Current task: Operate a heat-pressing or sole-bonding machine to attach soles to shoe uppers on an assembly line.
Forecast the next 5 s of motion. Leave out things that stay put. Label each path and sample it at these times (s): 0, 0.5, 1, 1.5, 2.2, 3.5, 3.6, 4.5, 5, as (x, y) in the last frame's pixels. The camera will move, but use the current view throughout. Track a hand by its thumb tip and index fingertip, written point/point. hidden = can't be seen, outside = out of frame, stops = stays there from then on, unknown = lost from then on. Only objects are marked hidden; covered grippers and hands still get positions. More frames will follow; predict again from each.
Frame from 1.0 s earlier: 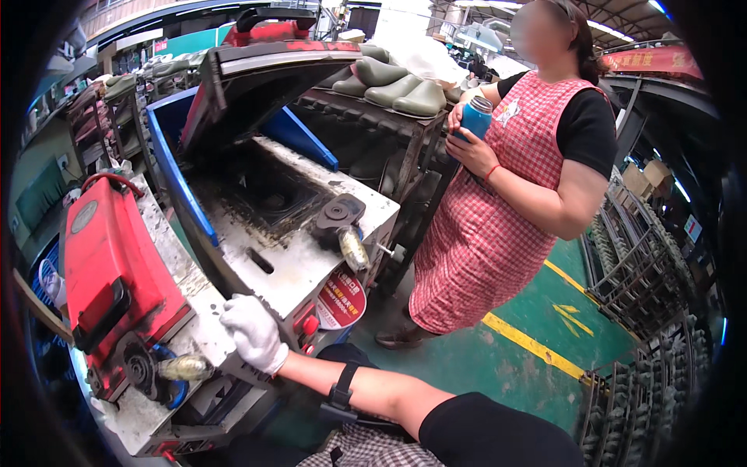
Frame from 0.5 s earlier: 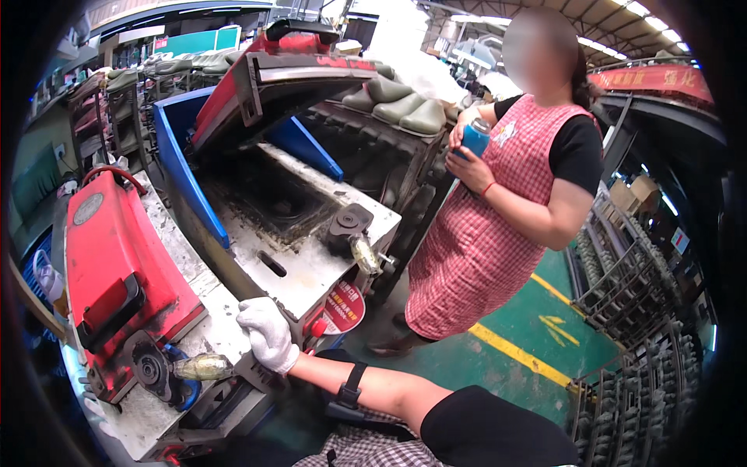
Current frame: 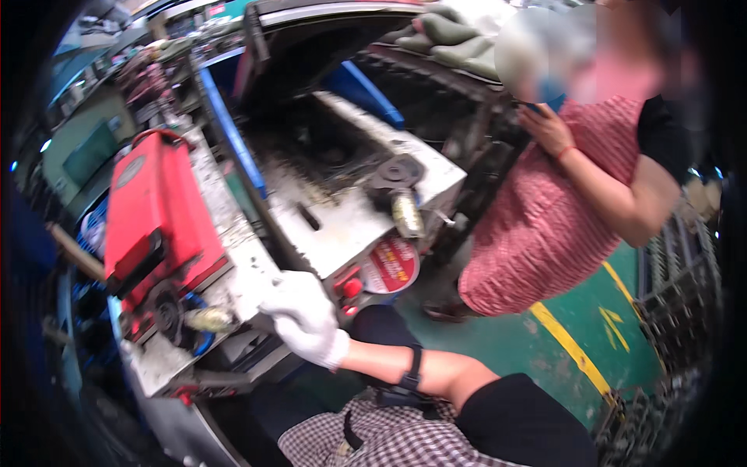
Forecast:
green shoe with black sole: hidden (274, 252) (309, 139) (329, 147) hidden hidden hidden hidden hidden
red press lid with black handle: (321, 42) (321, 42) (313, 20) (326, 33) (311, 111) (301, 114) stops
cam locking lever with tape-wrapped handle: (403, 197) (403, 197) (403, 197) (403, 197) (395, 179) stops
right hand: (282, 310)/(267, 303) (361, 267)/(293, 193) (298, 135)/(294, 109) (313, 147)/(314, 114) (379, 228)/(368, 210) (366, 145)/(361, 125) stops

